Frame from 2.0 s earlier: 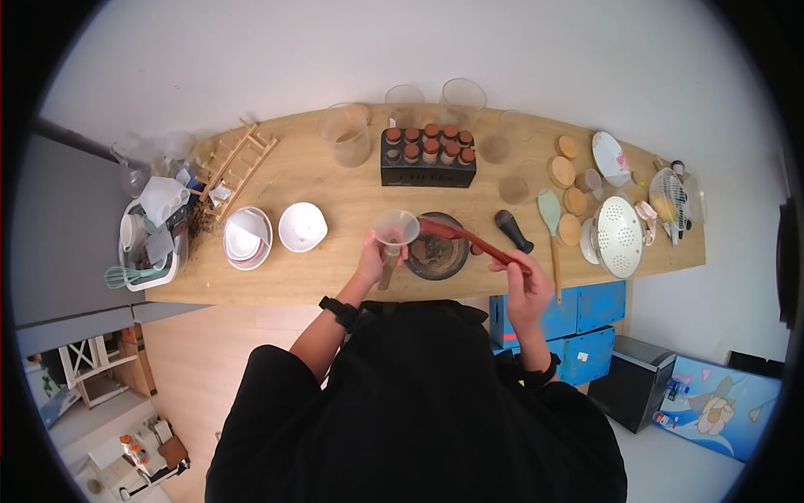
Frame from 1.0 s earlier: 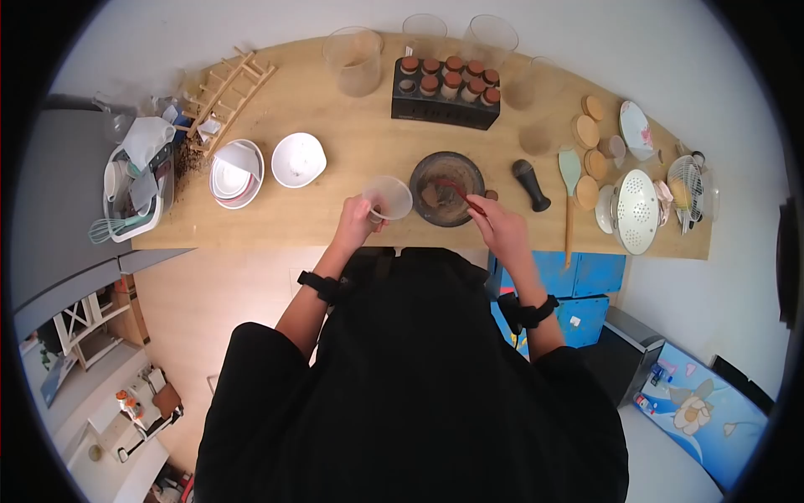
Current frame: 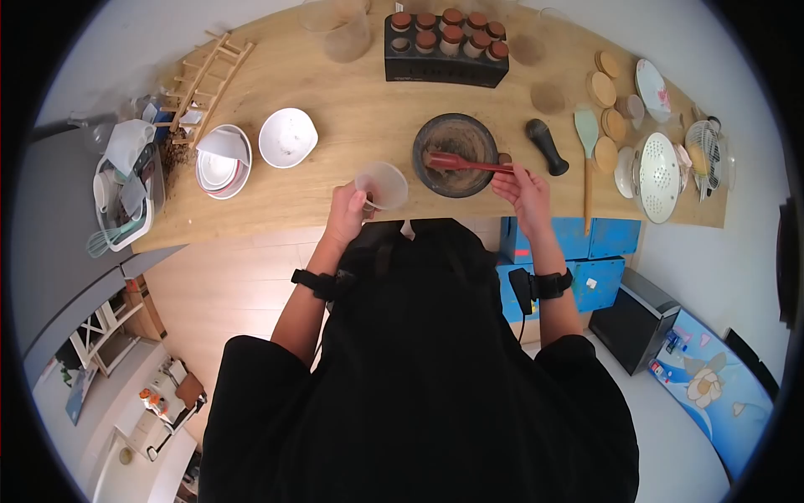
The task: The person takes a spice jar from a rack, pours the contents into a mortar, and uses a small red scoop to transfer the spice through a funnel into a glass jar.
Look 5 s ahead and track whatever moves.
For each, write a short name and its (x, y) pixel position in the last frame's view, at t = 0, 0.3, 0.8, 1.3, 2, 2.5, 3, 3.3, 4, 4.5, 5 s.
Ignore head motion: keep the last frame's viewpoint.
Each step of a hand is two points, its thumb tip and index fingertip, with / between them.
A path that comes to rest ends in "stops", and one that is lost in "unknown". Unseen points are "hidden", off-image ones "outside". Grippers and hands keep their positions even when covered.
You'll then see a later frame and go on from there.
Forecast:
small red scoop: (470, 165) (476, 163) (505, 161) (493, 166) (476, 160) (517, 145) (485, 157) (479, 168) (472, 156) (472, 156) (467, 149)
translucent plastic funnel: (381, 186) (391, 176) (412, 164) (388, 166) (391, 161) (393, 132) (391, 159) (387, 166) (394, 176) (404, 178) (399, 172)
left hand: (361, 188)/(377, 195) (378, 179)/(385, 181) (398, 173)/(409, 157) (370, 173)/(384, 167) (379, 168)/(384, 164) (356, 136)/(408, 144) (363, 170)/(390, 161) (363, 177)/(383, 168) (382, 183)/(384, 180) (402, 185)/(391, 179) (393, 176)/(388, 174)
right hand: (518, 163)/(504, 167) (527, 166)/(512, 169) (551, 185)/(542, 172) (510, 177)/(512, 169) (528, 163)/(512, 164) (579, 194)/(575, 177) (494, 178)/(496, 164) (494, 180)/(495, 166) (483, 148)/(483, 145) (506, 134)/(495, 140) (518, 135)/(504, 143)

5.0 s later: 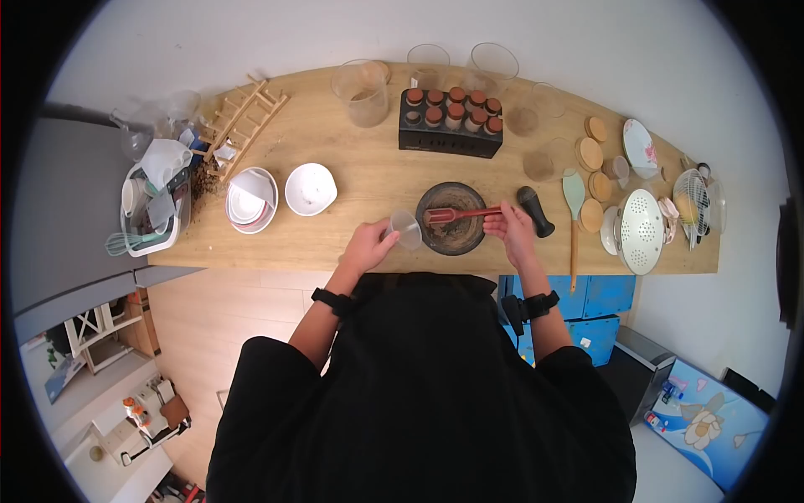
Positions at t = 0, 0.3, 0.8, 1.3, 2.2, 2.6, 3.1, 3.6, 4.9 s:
small red scoop: (461, 214) (467, 216) (479, 215) (466, 224) (461, 225) (463, 215) (463, 216) (460, 224) (467, 231)
translucent plastic funnel: (403, 230) (402, 224) (406, 201) (401, 220) (406, 233) (407, 238) (405, 235) (413, 224) (398, 221)
glass spice tube: hidden hidden (392, 242) (377, 245) (355, 249) (354, 252) (355, 254) hidden hidden
left hand: (398, 233)/(394, 231) (397, 227)/(394, 225) (378, 197)/(413, 209) (384, 227)/(397, 225) (401, 241)/(393, 233) (405, 241)/(394, 238) (402, 236)/(393, 236) (409, 229)/(405, 222) (389, 232)/(392, 208)
right hand: (504, 202)/(493, 208) (511, 208)/(498, 213) (531, 246)/(525, 229) (479, 237)/(481, 226) (472, 227)/(473, 220) (499, 191)/(489, 203) (507, 208)/(494, 216) (507, 224)/(496, 221) (478, 244)/(480, 232)

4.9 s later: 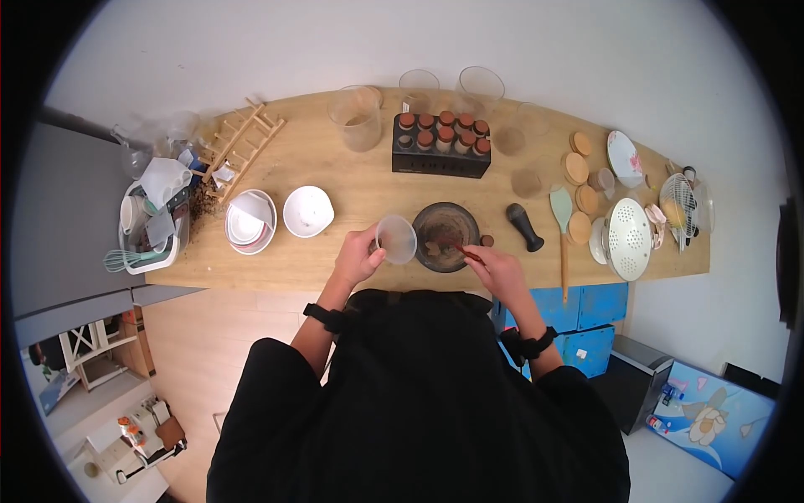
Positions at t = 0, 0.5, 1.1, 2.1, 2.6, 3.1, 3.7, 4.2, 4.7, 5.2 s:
small red scoop: (460, 248) (457, 236) (453, 236) (457, 235) (466, 236) (471, 230) (461, 246) (474, 237) (463, 251) (456, 244)
translucent plastic funnel: (394, 240) (393, 245) (402, 253) (398, 247) (405, 241) (393, 222) (400, 239) (389, 231) (370, 236) (387, 254)
glass spice tube: hidden hidden (351, 270) hidden hidden (384, 260) hidden hidden hidden (338, 261)
left hand: (387, 250)/(389, 228) (388, 255)/(382, 246) (402, 260)/(386, 257) (393, 249)/(384, 252) (401, 247)/(395, 243) (365, 220)/(404, 232) (391, 256)/(396, 224) (383, 248)/(381, 224) (357, 254)/(367, 232) (385, 271)/(379, 243)
right hand: (470, 259)/(472, 248) (463, 228)/(466, 231) (477, 215)/(470, 222) (496, 223)/(484, 229) (513, 230)/(498, 233) (503, 267)/(506, 248) (495, 269)/(495, 252) (509, 255)/(507, 244) (469, 260)/(472, 248) (459, 256)/(465, 246)

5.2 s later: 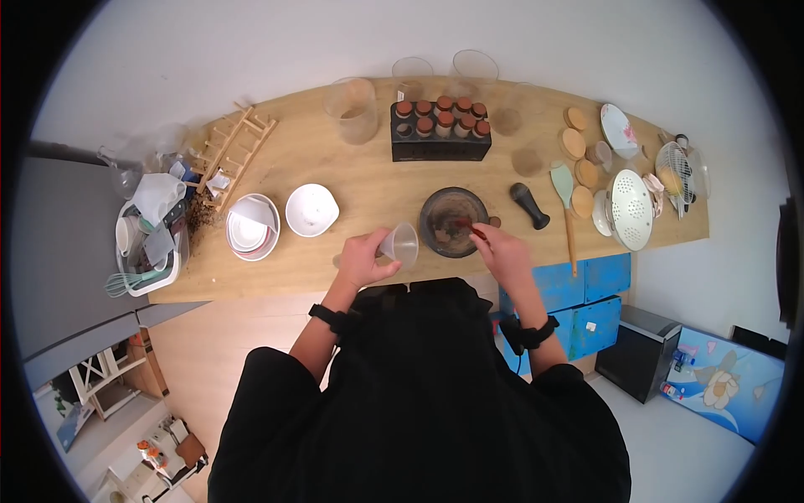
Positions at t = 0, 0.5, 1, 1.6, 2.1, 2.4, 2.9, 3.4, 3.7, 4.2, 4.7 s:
small red scoop: (470, 228) (485, 224) (477, 221) (461, 218) (467, 222) (465, 218) (479, 222) (520, 217) (499, 222) (479, 236) (481, 229)
translucent plastic funnel: (401, 244) (417, 247) (415, 250) (414, 254) (417, 247) (421, 245) (429, 231) (422, 221) (436, 225) (426, 236) (414, 240)
glass spice tube: (352, 257) (369, 265) (368, 272) (364, 275) (368, 272) (372, 273) hidden hidden hidden hidden hidden
left hand: (400, 261)/(392, 234) (421, 262)/(405, 242) (419, 264)/(402, 246) (420, 268)/(399, 253) (426, 257)/(401, 250) (431, 255)/(406, 248) (436, 248)/(414, 225) (407, 244)/(416, 216) (439, 243)/(423, 221) (430, 251)/(411, 235) (417, 254)/(398, 240)
right hand: (474, 239)/(479, 228) (485, 230)/(493, 224) (486, 213)/(490, 216) (470, 196)/(470, 206) (493, 203)/(484, 209) (499, 190)/(488, 201) (531, 214)/(517, 215) (562, 234)/(554, 222) (514, 238)/(516, 227) (489, 249)/(489, 236) (495, 240)/(491, 229)

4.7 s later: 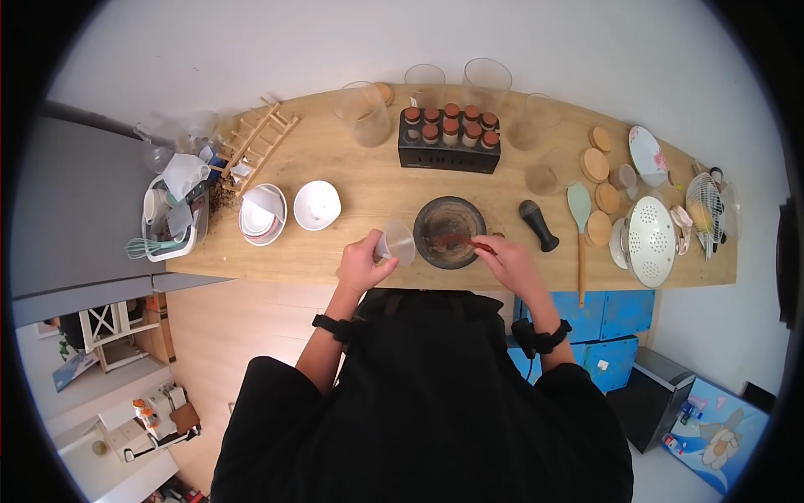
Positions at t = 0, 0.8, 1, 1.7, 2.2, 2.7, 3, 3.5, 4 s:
small red scoop: (464, 240) (463, 240) (466, 237) (467, 235) (451, 225) (461, 230) (464, 226) (461, 234) (453, 253)
left hand: (398, 258)/(382, 242) (396, 257)/(382, 243) (395, 257)/(381, 244) (395, 260)/(381, 246) (399, 261)/(383, 246) (401, 259)/(385, 246) (401, 254)/(387, 238) (381, 250)/(396, 229) (401, 258)/(399, 224)
right hand: (478, 253)/(475, 241) (482, 246)/(477, 235) (483, 244)/(478, 232) (475, 243)/(479, 236) (459, 206)/(465, 213) (497, 205)/(489, 220) (508, 209)/(495, 219) (508, 255)/(497, 242) (495, 272)/(490, 256)

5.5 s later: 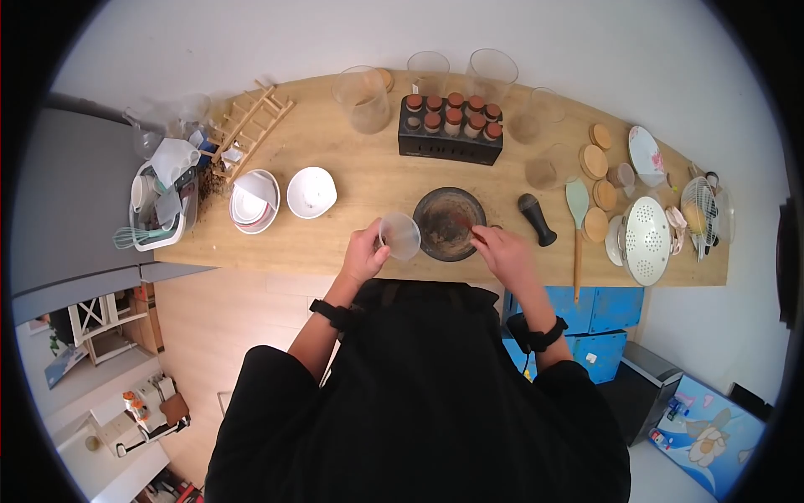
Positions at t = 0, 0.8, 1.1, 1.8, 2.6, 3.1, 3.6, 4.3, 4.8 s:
small red scoop: (469, 226) (446, 225) (451, 218) (466, 214) (462, 236) (445, 231) (454, 217) (447, 222) (455, 224)
right hand: (475, 241)/(479, 229) (446, 215)/(454, 220) (466, 188)/(465, 202) (509, 192)/(495, 205) (468, 245)/(474, 237) (448, 228)/(454, 227) (483, 180)/(475, 197) (491, 213)/(480, 215) (465, 234)/(468, 225)

